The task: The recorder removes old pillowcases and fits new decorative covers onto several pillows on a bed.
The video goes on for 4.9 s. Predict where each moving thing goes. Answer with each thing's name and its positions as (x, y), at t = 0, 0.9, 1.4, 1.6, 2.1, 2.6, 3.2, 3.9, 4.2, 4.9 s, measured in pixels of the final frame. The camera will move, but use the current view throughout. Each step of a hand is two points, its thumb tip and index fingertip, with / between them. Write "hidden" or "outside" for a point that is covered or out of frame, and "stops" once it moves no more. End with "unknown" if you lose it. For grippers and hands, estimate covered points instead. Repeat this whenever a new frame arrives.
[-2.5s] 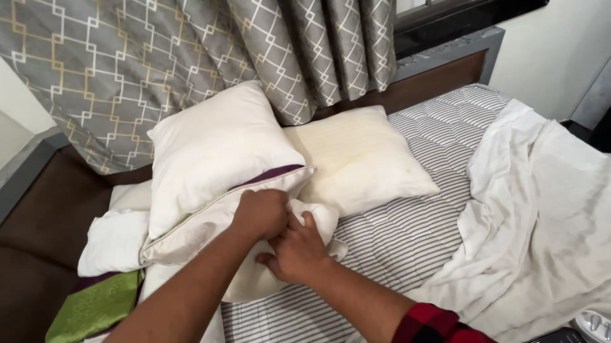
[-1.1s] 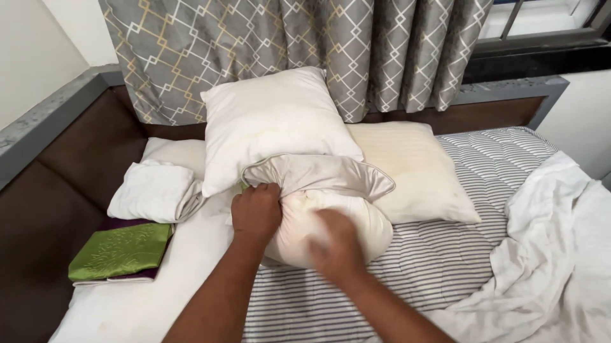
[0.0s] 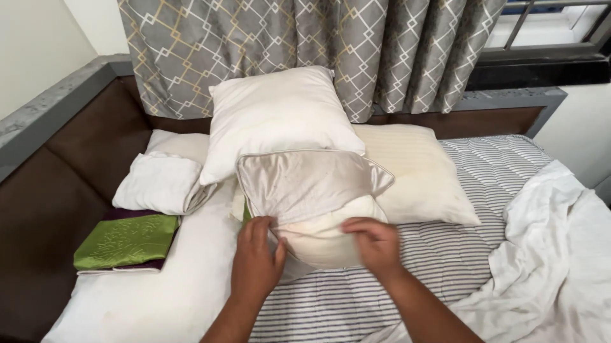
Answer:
cream cushion insert: (325, 236) (335, 216) (294, 208) (285, 208) (293, 212) (294, 218) (314, 210) (303, 210) (320, 217) (295, 228)
green and purple cushion cover with beige back: (310, 186) (306, 170) (283, 159) (275, 155) (283, 161) (284, 170) (301, 192) (300, 195) (302, 202) (298, 214)
left hand: (283, 242)/(270, 220) (312, 264)/(276, 207) (333, 255)/(342, 217) (317, 247)/(325, 210) (309, 247)/(321, 216) (300, 257)/(323, 234) (356, 242)/(367, 223) (285, 246)/(278, 244) (304, 236)/(295, 226) (349, 238)/(335, 199)
right hand: (359, 231)/(348, 231) (395, 208)/(384, 199) (387, 221)/(386, 209) (373, 227)/(375, 222) (332, 264)/(314, 245) (345, 260)/(335, 251) (379, 253)/(368, 248) (351, 236)/(346, 226) (348, 232)/(339, 218) (376, 193)/(379, 189)

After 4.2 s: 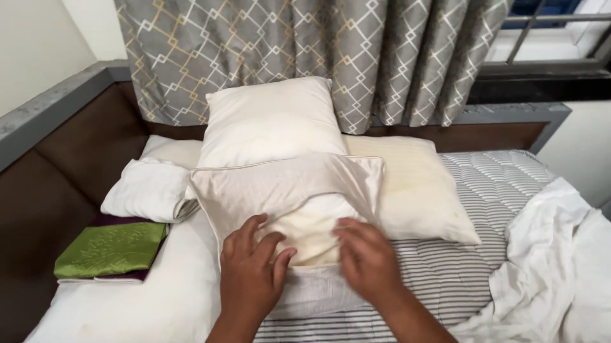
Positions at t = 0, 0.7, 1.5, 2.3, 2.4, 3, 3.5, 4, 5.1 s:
cream cushion insert: (310, 232) (283, 242) (289, 248) (306, 236) (302, 230) (319, 235) (318, 233) (319, 216) (305, 240)
green and purple cushion cover with beige back: (291, 214) (287, 226) (309, 220) (320, 217) (322, 213) (317, 215) (313, 213) (315, 222) (311, 228)
left hand: (291, 252)/(282, 240) (340, 257)/(327, 213) (363, 254)/(360, 249) (414, 219)/(426, 194) (391, 236)/(406, 207) (265, 248)/(259, 223) (279, 257)/(272, 249) (261, 240)/(260, 234) (234, 231)/(239, 230)
right hand: (339, 249)/(331, 234) (371, 207)/(375, 203) (381, 208)/(376, 202) (377, 211)/(369, 201) (386, 206)/(384, 194) (371, 215)/(374, 207) (356, 264)/(361, 248) (371, 232)/(386, 228) (383, 225)/(384, 224)

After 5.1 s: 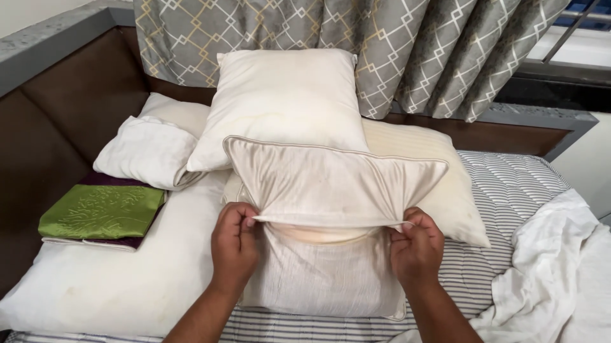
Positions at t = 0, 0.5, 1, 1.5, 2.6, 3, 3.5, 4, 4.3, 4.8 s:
cream cushion insert: (323, 233) (331, 230) (338, 227) (329, 216) (332, 228) (332, 226) (329, 225) (333, 229) (329, 232) (330, 225)
green and purple cushion cover with beige back: (329, 221) (325, 235) (321, 221) (325, 217) (322, 211) stops
left hand: (249, 217)/(254, 216) (252, 240)/(263, 232) (231, 203)/(227, 207) (237, 209)/(238, 223) (234, 201)/(235, 205) (226, 199)/(226, 206) (223, 199)/(225, 203) (238, 192)/(242, 195) (230, 194)/(230, 199) (201, 191)/(192, 185)
right hand: (404, 225)/(406, 224) (397, 233)/(402, 236) (431, 204)/(424, 199) (410, 213)/(406, 212) (415, 206)/(405, 207) (419, 204)/(416, 214) (417, 205)/(415, 212) (408, 201)/(401, 196) (412, 202)/(404, 202) (422, 202)/(415, 203)

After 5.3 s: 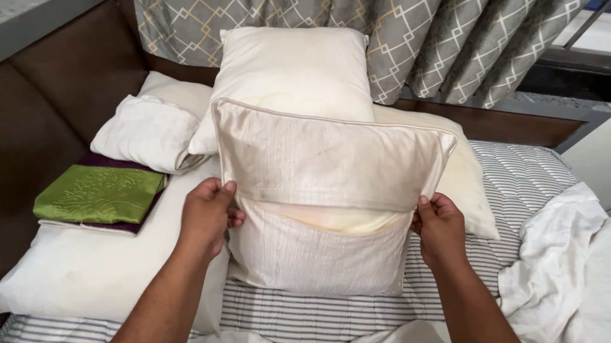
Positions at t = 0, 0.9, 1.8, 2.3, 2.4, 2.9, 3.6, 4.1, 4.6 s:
green and purple cushion cover with beige back: (325, 200) (372, 202) (341, 183) (331, 186) (328, 173) (350, 174) (362, 164) stops
green and purple cushion cover: (100, 194) (100, 194) (100, 194) (100, 194) (100, 194) (100, 194) (100, 194) (91, 199) (81, 199)
left hand: (233, 182)/(237, 193) (206, 182)/(219, 161) (256, 186)/(237, 172) (247, 195)/(256, 183) (243, 191)/(253, 180) (267, 201)/(269, 167) (169, 173)/(162, 165) (150, 198)/(136, 145) (143, 178)/(146, 172)
right hand: (422, 197)/(415, 199) (486, 210)/(473, 200) (423, 204)/(407, 202) (413, 210)/(412, 186) (420, 207)/(414, 183) (419, 207)/(406, 196) (437, 202)/(430, 184) stops

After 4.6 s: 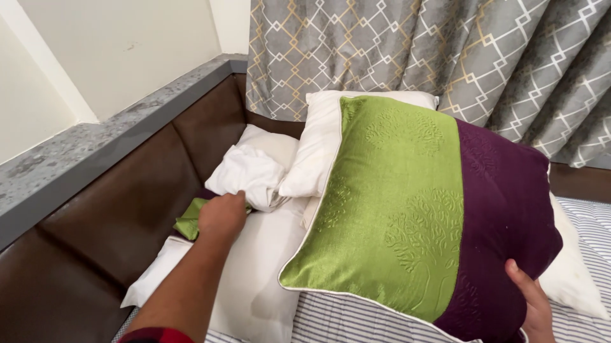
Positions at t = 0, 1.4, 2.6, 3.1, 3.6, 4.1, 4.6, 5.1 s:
green and purple cushion cover with beige back: (430, 214) (264, 141) (269, 148) stops
green and purple cushion cover: (196, 217) (175, 289) (184, 277) (205, 268) (191, 266) (286, 183) (377, 245) (378, 244)
white square cushion: (318, 140) (318, 140) (375, 142) (433, 169) stops
folded white cloth: (248, 177) (228, 237) (253, 221) stops
left hand: (236, 205)/(238, 201) (231, 287)/(230, 265) (231, 280)/(231, 256) (237, 271)/(239, 252) (171, 304)/(173, 257) (258, 201)/(267, 152) (356, 242)/(355, 219) (340, 225)/(363, 225)
right hand: (516, 265)/(503, 245) (288, 146)/(314, 134) (414, 139)/(421, 133) (500, 184)/(502, 181) (517, 191)/(550, 185) (424, 266)/(421, 246) (414, 257)/(428, 241) (379, 291)/(388, 249)

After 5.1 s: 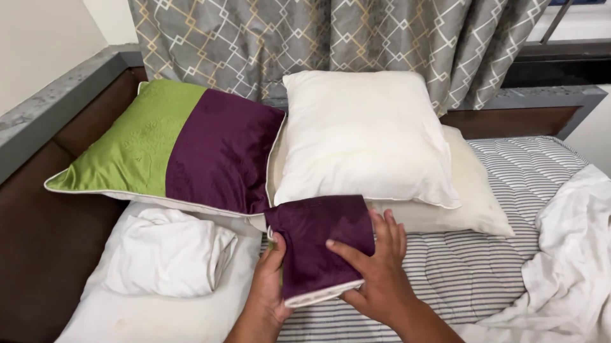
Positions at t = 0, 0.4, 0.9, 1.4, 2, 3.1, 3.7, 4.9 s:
green and purple cushion cover: (320, 248) (313, 248) (316, 238) (331, 237) (343, 255) (351, 270) (342, 265) (335, 268)
left hand: (275, 231)/(301, 221) (266, 236)/(308, 230) (304, 252)/(317, 235) (273, 230)/(283, 221) (272, 225)/(285, 224) (296, 273)/(288, 258) (279, 273)/(286, 248) (265, 240)/(265, 238)
right hand: (332, 287)/(332, 243) (318, 300)/(322, 244) (338, 268)/(330, 237) (382, 229)/(379, 216) (411, 210)/(398, 212) (402, 248)/(420, 225) (402, 257)/(410, 232) (408, 264)/(411, 237)

